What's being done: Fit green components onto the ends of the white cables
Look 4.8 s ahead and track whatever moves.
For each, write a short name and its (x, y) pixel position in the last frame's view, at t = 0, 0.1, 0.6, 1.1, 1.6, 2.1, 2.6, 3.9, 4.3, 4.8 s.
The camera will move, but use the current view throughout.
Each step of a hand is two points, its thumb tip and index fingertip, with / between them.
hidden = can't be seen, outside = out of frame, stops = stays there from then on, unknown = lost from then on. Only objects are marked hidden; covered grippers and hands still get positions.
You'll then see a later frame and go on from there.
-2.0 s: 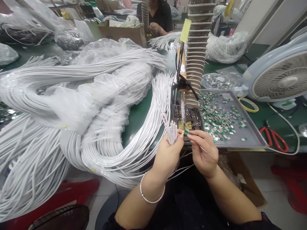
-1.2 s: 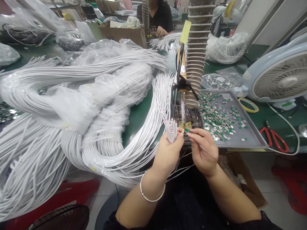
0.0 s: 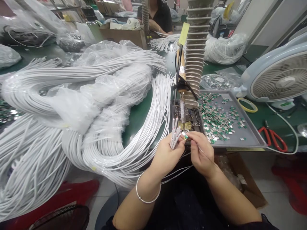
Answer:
bunch of white cables: (175, 137) (175, 137) (174, 132) (173, 130) (173, 129) (174, 133) (174, 132) (174, 137) (173, 134) (172, 130)
small green circuit board connector: (185, 135) (185, 135) (184, 131) (183, 128) (182, 128) (184, 132) (184, 130) (183, 135) (183, 133) (182, 128)
thin solder wire: (201, 150) (202, 149) (201, 143) (200, 141) (199, 141) (200, 144) (201, 143) (201, 147) (201, 145) (200, 143)
left hand: (185, 141)/(186, 145) (185, 141)/(185, 145) (183, 137)/(184, 139) (182, 134)/(182, 136) (182, 133)/(182, 136) (183, 137)/(183, 139) (183, 136)/(183, 138) (183, 140)/(184, 141) (184, 138)/(184, 141) (183, 134)/(183, 138)

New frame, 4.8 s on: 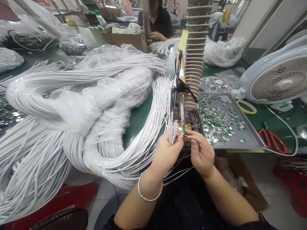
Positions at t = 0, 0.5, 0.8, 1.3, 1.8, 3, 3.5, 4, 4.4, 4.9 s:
bunch of white cables: (172, 132) (172, 131) (171, 134) (175, 143) (170, 148) (168, 146) (171, 144) stops
small green circuit board connector: (182, 130) (182, 130) (181, 131) (185, 141) hidden hidden hidden hidden hidden hidden
small green circuit board connector: hidden hidden hidden hidden hidden hidden (200, 138) (188, 140) stops
thin solder wire: (200, 144) (200, 144) (200, 146) (204, 151) (233, 145) (229, 134) (214, 144) (205, 148) (205, 151) (204, 154)
left hand: (183, 136)/(183, 140) (182, 135)/(182, 139) (182, 137)/(181, 139) (184, 144)/(185, 148) (182, 147)/(184, 151) (181, 144)/(180, 147) (185, 142)/(184, 146) (185, 145)/(183, 151) stops
right hand: (193, 141)/(187, 139) (193, 141)/(186, 138) (193, 142)/(186, 139) (195, 148)/(189, 145) (221, 138)/(214, 133) (213, 128)/(210, 128) (204, 137)/(200, 136) (192, 143)/(189, 140) (192, 145)/(189, 142) (194, 149)/(189, 141)

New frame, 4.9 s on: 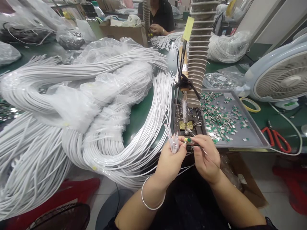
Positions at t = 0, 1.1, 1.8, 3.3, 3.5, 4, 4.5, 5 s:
bunch of white cables: (174, 143) (173, 134) (173, 133) (176, 137) (175, 137) (176, 133) (174, 131) (174, 131)
small green circuit board connector: (189, 140) (188, 131) (188, 130) (188, 136) (187, 134) (185, 130) stops
thin solder wire: (206, 153) (205, 149) (205, 147) (204, 147) (207, 144) (204, 143) (202, 141) (203, 141)
left hand: (185, 143)/(185, 149) (185, 136)/(185, 135) (184, 135)/(184, 134) (186, 141)/(186, 143) (186, 140)/(186, 141) (184, 136)/(184, 138) stops
right hand: (196, 147)/(191, 140) (194, 140)/(189, 136) (194, 139)/(189, 135) (198, 142)/(195, 131) (200, 141)/(195, 136) (195, 139)/(190, 137) stops

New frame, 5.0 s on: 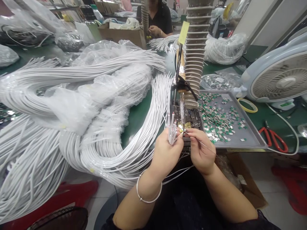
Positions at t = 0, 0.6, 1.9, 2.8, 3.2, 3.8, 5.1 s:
bunch of white cables: (172, 132) (173, 135) (173, 135) (173, 135) (173, 134) (173, 134) (173, 143)
small green circuit board connector: (182, 129) (182, 131) (181, 130) (182, 130) (182, 129) (182, 129) (188, 143)
left hand: (181, 136)/(181, 137) (181, 137)/(182, 140) (181, 138)/(181, 140) (181, 138)/(182, 140) (180, 136)/(181, 138) (181, 136)/(182, 138) (184, 143)/(185, 148)
right hand: (192, 138)/(186, 136) (192, 140)/(186, 138) (192, 141)/(186, 139) (192, 139)/(186, 137) (192, 138)/(185, 136) (192, 138)/(185, 136) (192, 144)/(188, 148)

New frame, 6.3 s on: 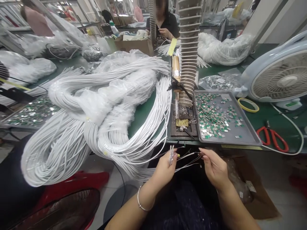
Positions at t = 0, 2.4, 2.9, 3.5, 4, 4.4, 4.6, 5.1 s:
bunch of white cables: (171, 157) (161, 160) (150, 170) (149, 181) (176, 171) (179, 166) (185, 172) (183, 167)
thin solder wire: (213, 162) hidden hidden hidden (212, 191) (226, 186) (213, 191) hidden
left hand: (178, 156)/(180, 153) (168, 160)/(169, 167) (156, 168)/(159, 175) (160, 181)/(160, 188) (190, 174)/(184, 182) (190, 168)/(186, 175) (196, 174)/(188, 184) (192, 171)/(186, 179)

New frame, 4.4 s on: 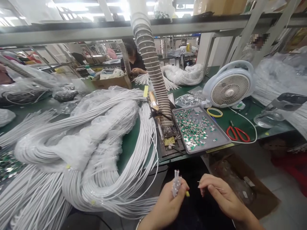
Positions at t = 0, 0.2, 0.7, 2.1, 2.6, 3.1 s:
bunch of white cables: (176, 185) (183, 189) (182, 185) (180, 175) stops
thin solder wire: (217, 188) (209, 197) hidden hidden hidden hidden
left hand: (186, 183)/(185, 192) (192, 187)/(189, 200) (190, 186)/(188, 197) (184, 179)/(184, 185) (185, 180)/(186, 181) (185, 177)/(186, 176)
right hand: (207, 188)/(199, 195) (199, 195)/(195, 205) (214, 166)/(206, 169) (191, 112)/(190, 109) (185, 112)/(184, 110) (181, 113)/(178, 111)

